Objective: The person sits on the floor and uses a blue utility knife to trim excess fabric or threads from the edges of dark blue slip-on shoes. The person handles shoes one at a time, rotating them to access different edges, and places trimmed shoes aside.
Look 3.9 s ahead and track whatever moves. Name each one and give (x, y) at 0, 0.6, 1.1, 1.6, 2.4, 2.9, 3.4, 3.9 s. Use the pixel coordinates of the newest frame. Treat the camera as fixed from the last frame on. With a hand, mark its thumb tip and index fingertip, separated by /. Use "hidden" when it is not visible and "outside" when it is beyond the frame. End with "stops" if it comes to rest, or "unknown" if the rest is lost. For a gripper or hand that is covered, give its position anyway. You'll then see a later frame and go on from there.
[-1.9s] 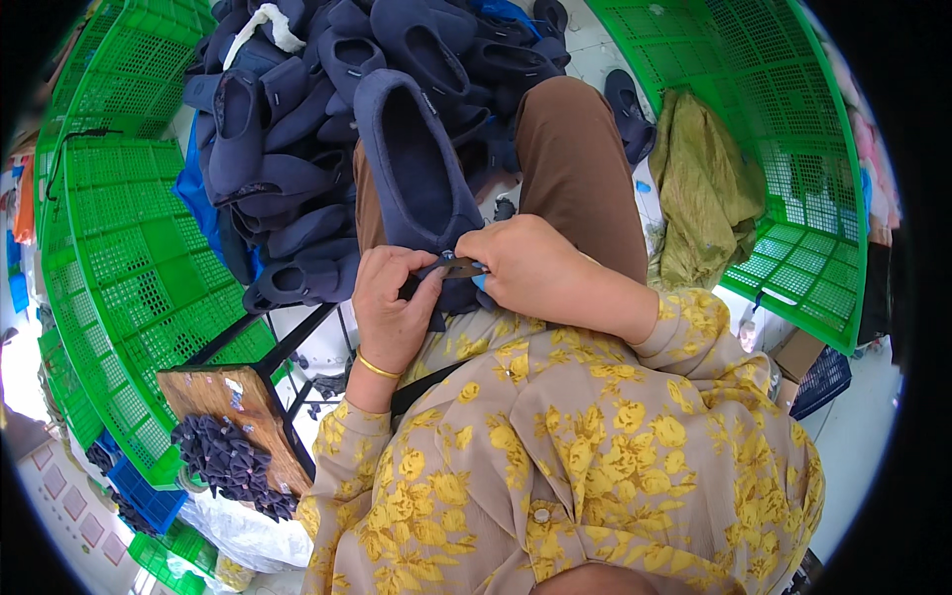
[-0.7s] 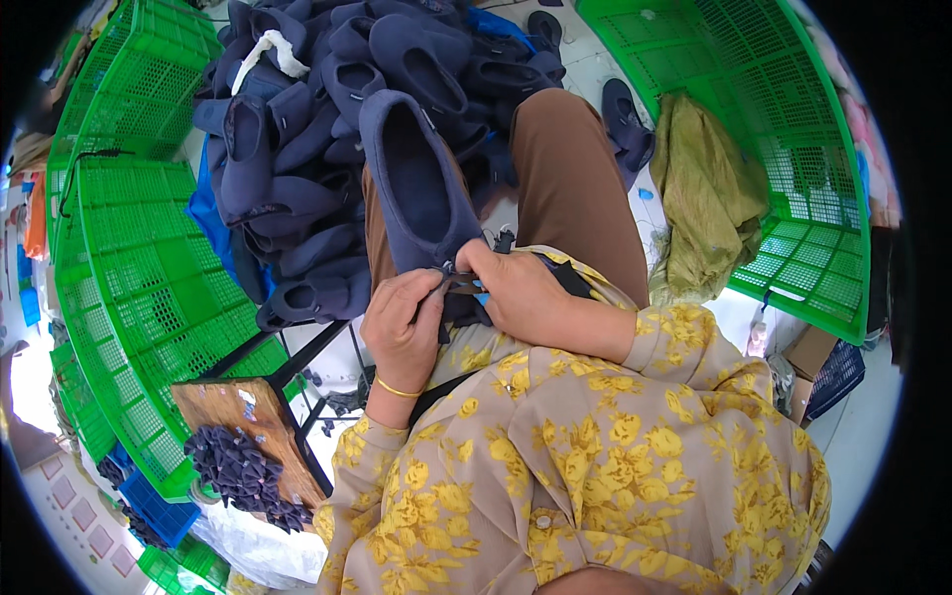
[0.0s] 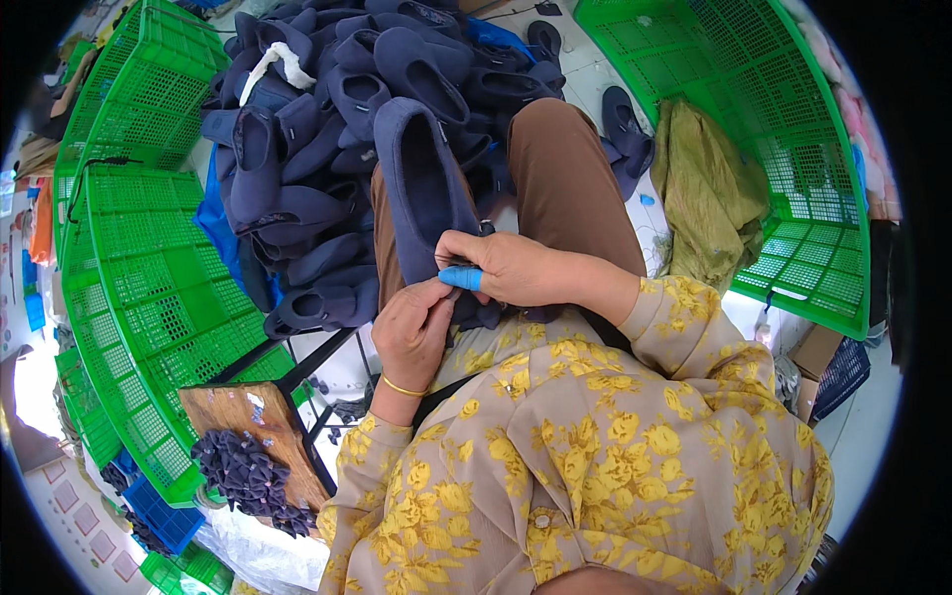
dark blue slip-on shoe: (425, 201) (423, 196) (416, 207) (446, 214) (333, 190) (404, 195) (401, 245) (403, 243)
small metal thread snips: (479, 247) (457, 262) (464, 201) (497, 194) (423, 200) (451, 188) (529, 158) (506, 192)
left hand: (447, 298)/(446, 286) (447, 297)/(448, 289) (443, 301)/(434, 281) (431, 352)/(432, 334) (461, 317)/(452, 313) (397, 254)/(393, 218) (367, 210)/(359, 187) (358, 200)/(364, 203)
right hand: (451, 277)/(449, 268) (454, 270)/(441, 260) (428, 207)/(426, 207) (462, 209)/(462, 202) (426, 245)/(418, 221) (456, 228)/(432, 222) (500, 170)/(495, 170) (469, 212)/(463, 180)

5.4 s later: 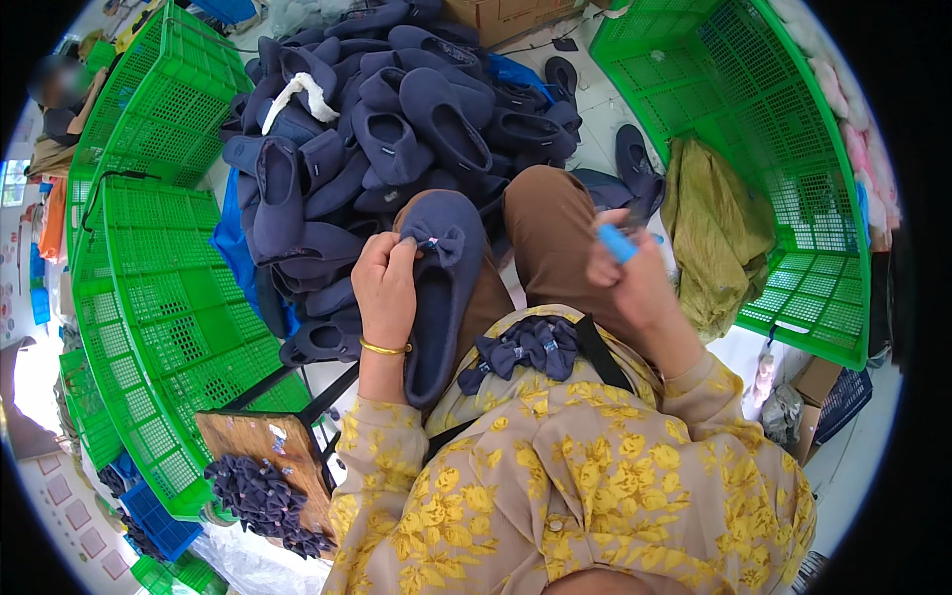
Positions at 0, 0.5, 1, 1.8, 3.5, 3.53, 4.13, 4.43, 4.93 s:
dark blue slip-on shoe: (439, 290) (490, 291) (487, 292) (498, 291) (491, 293) (490, 293) (491, 294) (491, 294) (487, 303)
small metal thread snips: (628, 231) (748, 234) (567, 279) (616, 256) (552, 265) (552, 265) (555, 266) (553, 265) (516, 252)
left hand: (406, 242)/(410, 252) (495, 241)/(482, 253) (504, 226)/(490, 236) (498, 227)/(486, 236) (490, 245)/(496, 245) (490, 245)/(496, 245) (486, 245)/(495, 248) (487, 245)/(498, 249) (490, 252)/(501, 252)
right hand: (613, 231)/(608, 226) (731, 224)/(733, 225) (533, 297)/(543, 293) (576, 257)/(594, 284) (526, 276)/(517, 268) (525, 276)/(516, 267) (526, 276)/(522, 266) (522, 276)/(524, 263) (503, 263)/(509, 242)

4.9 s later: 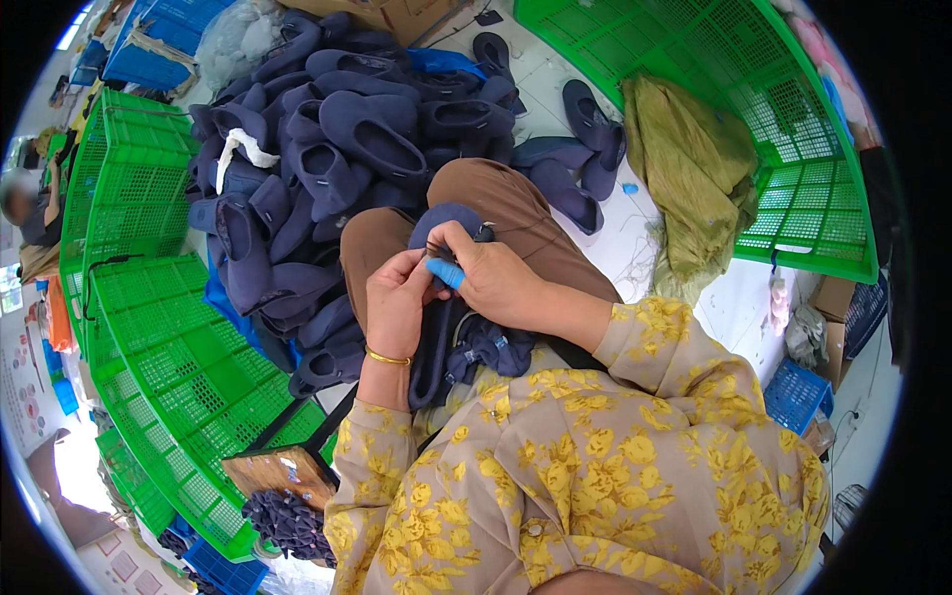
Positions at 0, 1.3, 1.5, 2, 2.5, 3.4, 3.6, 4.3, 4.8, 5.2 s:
dark blue slip-on shoe: (436, 309) (466, 285) (460, 286) (466, 271) (463, 269) (446, 297) (447, 290) (448, 288) (456, 281) (449, 269)
small metal thread snips: (451, 253) (792, 133) (844, 121) (887, 254) (798, 426) (481, 224) (586, 150) (668, 155) (843, 329) (563, 228)
left hand: (428, 258)/(441, 254) (449, 244)/(449, 250) (430, 245)/(424, 247) (441, 278)/(450, 266) (459, 265)/(449, 271) (419, 271)/(424, 265) (402, 277)/(411, 273) (429, 252)/(408, 260) (440, 248)/(441, 281) (451, 285)/(453, 288)

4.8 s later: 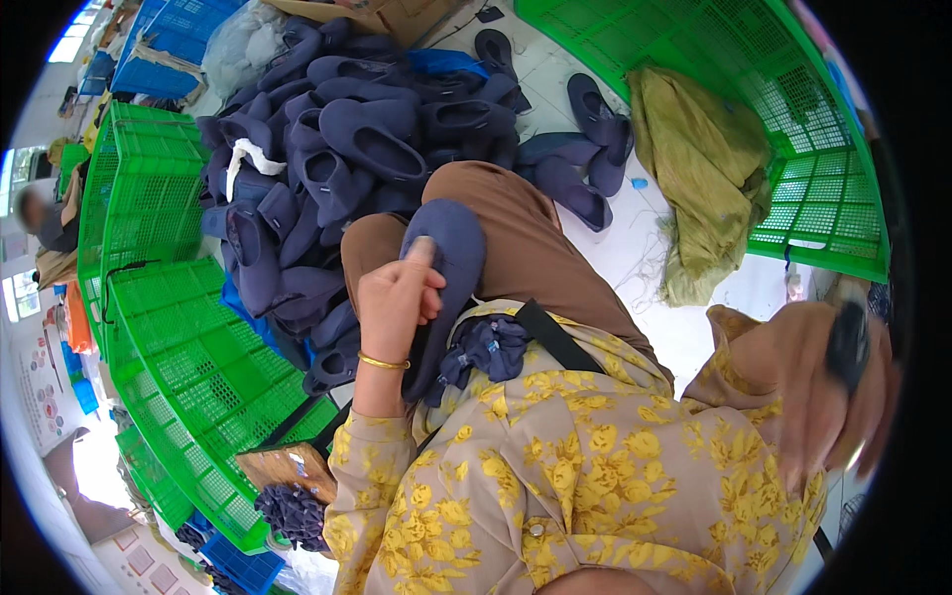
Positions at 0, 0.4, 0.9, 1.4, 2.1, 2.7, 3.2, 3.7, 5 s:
dark blue slip-on shoe: (449, 286) (440, 276) (433, 268) (449, 279) (451, 280) (436, 295) (433, 300) (393, 295) hidden
dark blue slip-on shoe: (329, 181) (329, 181) (329, 181) (329, 181) (329, 181) (329, 181) (329, 181) (329, 181) (322, 227)
small metal thread snips: (846, 342) (537, 237) (470, 270) (546, 146) (695, 143) (480, 238) (469, 238) (546, 203) (540, 213)
left hand: (433, 255)/(436, 286) (441, 291)/(444, 293) (437, 298)/(441, 299) (437, 281)/(433, 278) (432, 262)/(432, 258) (415, 258)/(417, 261) (421, 259)/(420, 261) (348, 361)/(343, 350) (318, 258)/(317, 245)
right hand: (845, 422)/(846, 430) (535, 293)/(502, 292) (472, 284)/(455, 278) (527, 145)/(515, 145) (695, 119)/(681, 113) (485, 262)/(478, 243) (471, 269)/(468, 256) (524, 198)/(527, 214) (521, 216)/(528, 213)

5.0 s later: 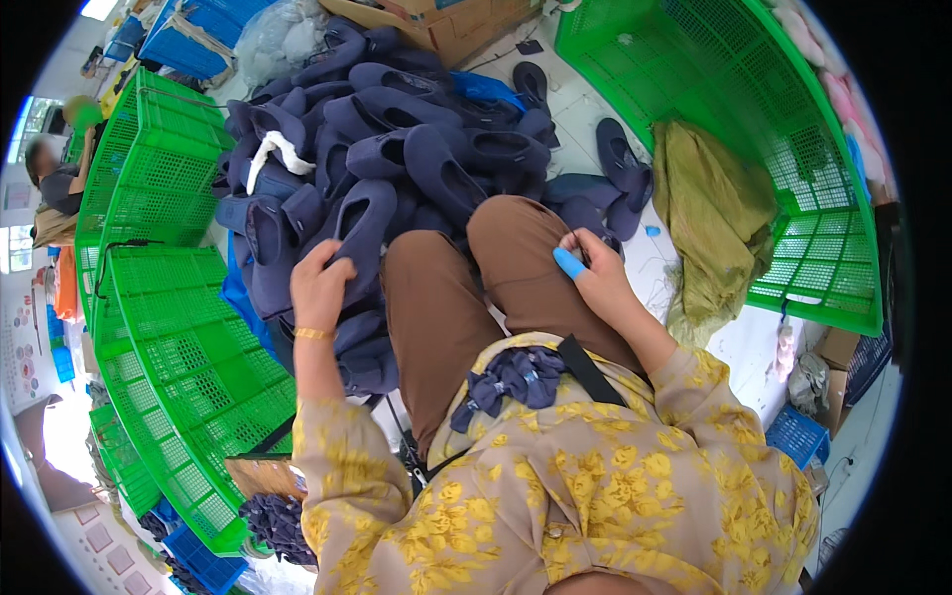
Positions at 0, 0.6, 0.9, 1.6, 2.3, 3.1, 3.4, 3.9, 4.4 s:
dark blue slip-on shoe: (359, 238) (477, 296) (465, 303) stops
small metal thread snips: (576, 253) (597, 335) (627, 402) (581, 372) (559, 412) (586, 413) (583, 432) stops
dark blue fabric bow: hidden (470, 415) (481, 400) (518, 407) (513, 410) (516, 441) (518, 452) (524, 456) (527, 461)
left hand: (348, 269)/(347, 256) (418, 377)/(422, 364) (490, 404)/(483, 390) (509, 418)/(502, 391) (503, 402)/(493, 392) (497, 451)/(499, 451) (491, 459)/(493, 464) (502, 459)/(501, 462) (523, 463)/(512, 455)
right hand: (558, 253)/(564, 252) (576, 345)/(577, 336) (631, 451)/(621, 437) (540, 417)/(540, 400) (544, 415)/(546, 411) (585, 422)/(546, 422) (586, 441)/(550, 443) stops

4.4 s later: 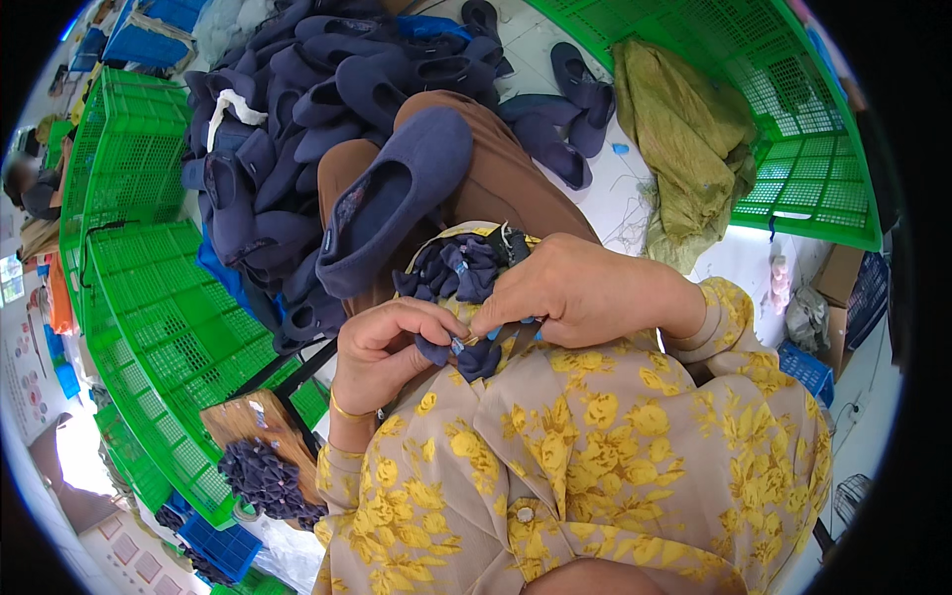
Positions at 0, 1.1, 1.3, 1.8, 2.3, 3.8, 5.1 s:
dark blue slip-on shoe: (396, 201) (396, 201) (396, 201) (396, 201) (396, 201) (396, 201) (406, 183)
small metal thread snips: (516, 320) hidden hidden (514, 242) (500, 254) (527, 272) (491, 175)
dark blue fabric bow: (458, 351) (465, 332) (481, 314) (462, 286) (463, 284) (467, 293) (451, 157)
left hand: (453, 353)/(440, 344) (445, 331)/(447, 311) (459, 320)/(461, 302) (453, 298)/(455, 285) (459, 289)/(465, 276) (458, 293)/(455, 285) (388, 193)/(399, 195)
right hand: (538, 326)/(477, 332) (521, 323)/(471, 318) (522, 313)/(480, 305) (503, 286)/(485, 270) (476, 293)/(474, 273) (495, 277)/(469, 273) (475, 187)/(471, 174)

